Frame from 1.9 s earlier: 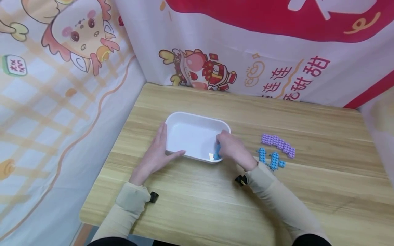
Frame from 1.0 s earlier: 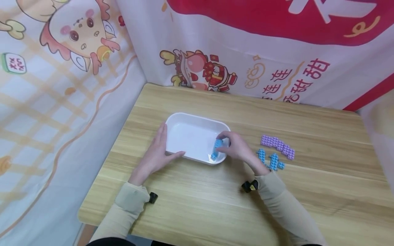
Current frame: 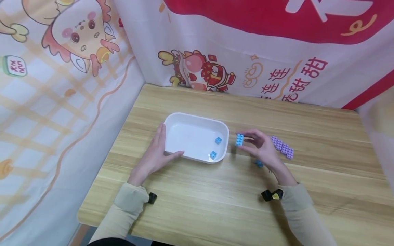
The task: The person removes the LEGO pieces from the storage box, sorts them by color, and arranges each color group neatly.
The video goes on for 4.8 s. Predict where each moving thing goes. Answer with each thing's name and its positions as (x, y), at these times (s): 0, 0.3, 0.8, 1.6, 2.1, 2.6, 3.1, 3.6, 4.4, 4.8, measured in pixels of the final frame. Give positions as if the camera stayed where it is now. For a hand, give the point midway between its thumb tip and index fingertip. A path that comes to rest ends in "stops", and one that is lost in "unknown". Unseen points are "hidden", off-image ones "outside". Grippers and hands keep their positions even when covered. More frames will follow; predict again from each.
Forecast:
blue rectangular LEGO brick: (239, 140) (254, 145) (280, 158) (286, 168) stops
small blue square LEGO brick: (213, 155) (213, 155) (213, 155) (213, 155) (213, 155) (213, 155) (213, 155) (213, 155) (212, 153) (210, 143)
right hand: (238, 141) (252, 147) (279, 159) (283, 168) (284, 161) (263, 143) (226, 136) (212, 141) (209, 157) (203, 145)

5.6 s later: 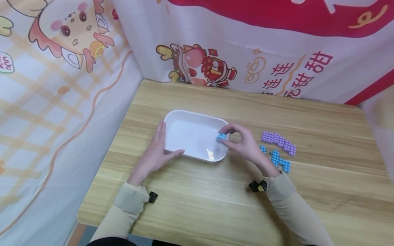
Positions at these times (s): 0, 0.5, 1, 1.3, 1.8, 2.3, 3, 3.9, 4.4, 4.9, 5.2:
small blue square LEGO brick: (222, 137) (239, 141) (265, 149) (286, 157) (300, 167) (297, 170) stops
right hand: (218, 137) (234, 140) (260, 149) (280, 156) (294, 165) (290, 168) (278, 146) (221, 139) (214, 141) (218, 145) (216, 142)

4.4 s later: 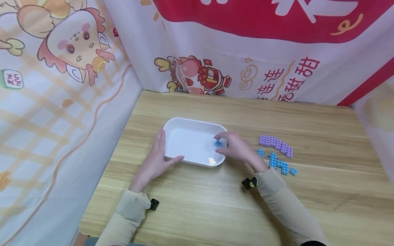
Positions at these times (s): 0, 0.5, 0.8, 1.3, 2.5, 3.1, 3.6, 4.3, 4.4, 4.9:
small blue square LEGO brick: (218, 143) (217, 146) (219, 143) (218, 145) (219, 136) (224, 135) (251, 133) (294, 152) (301, 155) (308, 169)
right hand: (212, 145) (216, 149) (214, 146) (216, 148) (213, 138) (218, 134) (246, 132) (289, 150) (294, 154) (302, 168)

